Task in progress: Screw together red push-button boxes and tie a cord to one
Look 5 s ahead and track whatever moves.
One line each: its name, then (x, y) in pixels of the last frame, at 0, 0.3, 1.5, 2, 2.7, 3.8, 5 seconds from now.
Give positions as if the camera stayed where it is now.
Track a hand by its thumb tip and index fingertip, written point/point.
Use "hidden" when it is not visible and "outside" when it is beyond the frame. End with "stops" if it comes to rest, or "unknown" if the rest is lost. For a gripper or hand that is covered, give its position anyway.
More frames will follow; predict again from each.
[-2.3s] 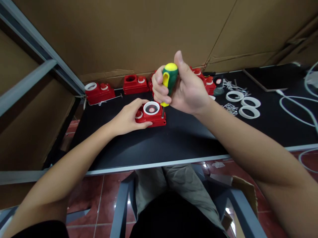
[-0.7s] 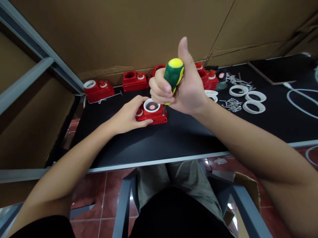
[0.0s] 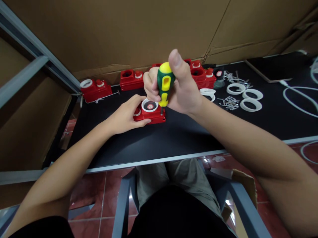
left hand: (151, 122)/(149, 101) (152, 122)/(150, 101) (152, 122)/(150, 102) (153, 125)/(152, 104) (151, 123)/(150, 108) (154, 127)/(150, 108) (153, 126)/(155, 108)
right hand: (174, 36)/(153, 91) (184, 15)/(155, 83) (179, 23)/(156, 84) (150, 50)/(151, 75) (177, 4)/(161, 85) (148, 52)/(157, 89) (157, 39)/(163, 85)

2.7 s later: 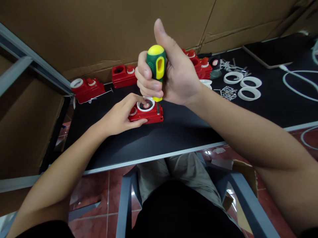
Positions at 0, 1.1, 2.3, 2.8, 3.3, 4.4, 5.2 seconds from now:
green and yellow screwdriver: (157, 77) (157, 83) (160, 82) (160, 86) (157, 83) hidden (158, 86)
left hand: (147, 121)/(144, 105) (149, 124)/(145, 105) (148, 123)/(150, 104) (148, 123)/(151, 105) (147, 123)/(151, 103) (147, 122)/(148, 107) (147, 123)/(150, 104)
right hand: outside/(150, 80) (132, 43)/(145, 84) (139, 27)/(151, 79) (134, 66)/(147, 78) (133, 10)/(144, 86) unknown

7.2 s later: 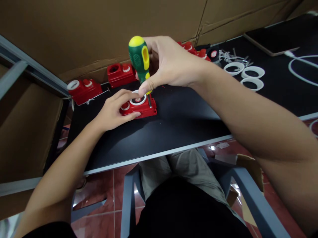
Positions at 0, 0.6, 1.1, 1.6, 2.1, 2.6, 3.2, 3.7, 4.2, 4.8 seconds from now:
green and yellow screwdriver: (142, 69) (141, 67) (141, 68) (140, 68) (139, 67) (142, 65) (141, 62) (145, 63) (141, 64) (150, 62)
right hand: (137, 102)/(143, 67) (156, 100)/(136, 86) (151, 92)/(135, 85) (150, 100)/(142, 85) (147, 96)/(142, 81) (140, 96)/(143, 87) (138, 96)/(141, 88) (146, 97)/(138, 83) (139, 98)/(144, 83) (152, 4)/(128, 68)

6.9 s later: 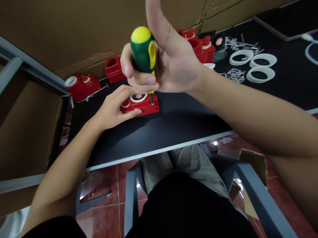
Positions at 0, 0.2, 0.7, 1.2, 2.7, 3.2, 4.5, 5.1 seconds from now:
green and yellow screwdriver: (144, 64) (144, 65) (139, 62) (140, 63) (134, 56) (143, 56) (141, 23) outside
left hand: (142, 113)/(141, 95) (142, 113)/(142, 95) (143, 113)/(143, 95) (143, 113)/(142, 94) (143, 106)/(140, 89) (142, 110)/(140, 92) (142, 111)/(140, 93) (141, 110)/(140, 95)

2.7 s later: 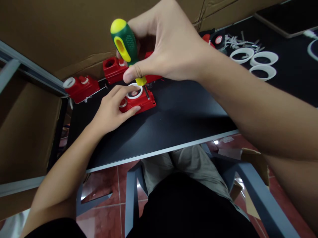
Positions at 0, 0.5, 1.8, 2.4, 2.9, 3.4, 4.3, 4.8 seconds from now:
green and yellow screwdriver: (131, 56) (140, 56) (136, 23) outside (231, 25) (227, 31) (237, 18) (234, 11)
small silver screw: hidden hidden hidden hidden hidden hidden (222, 71) (208, 68)
left hand: (142, 107)/(138, 89) (141, 111)/(139, 93) (141, 112)/(139, 94) stops
right hand: (125, 82)/(127, 65) (143, 92)/(128, 82) (135, 74)/(121, 57) outside (212, 36)/(237, 40) (209, 44)/(231, 46) (215, 33)/(239, 38) unknown

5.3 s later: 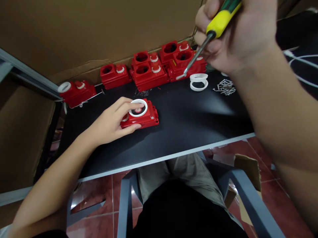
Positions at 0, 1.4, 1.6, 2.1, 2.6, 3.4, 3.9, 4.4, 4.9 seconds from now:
green and yellow screwdriver: (219, 24) (177, 63) (178, 63) (178, 62) (174, 65) (179, 62) (178, 61) (177, 58) (141, 65)
small silver screw: (181, 76) (154, 104) stops
left hand: (140, 125)/(142, 108) (142, 131)/(146, 112) stops
right hand: outside/(206, 22) (159, 48)/(165, 71) (157, 50)/(164, 71) (157, 51)/(164, 70) (151, 56)/(163, 74) (153, 43)/(164, 76) (150, 47)/(164, 75) (137, 59)/(160, 76) (137, 87)/(142, 82)

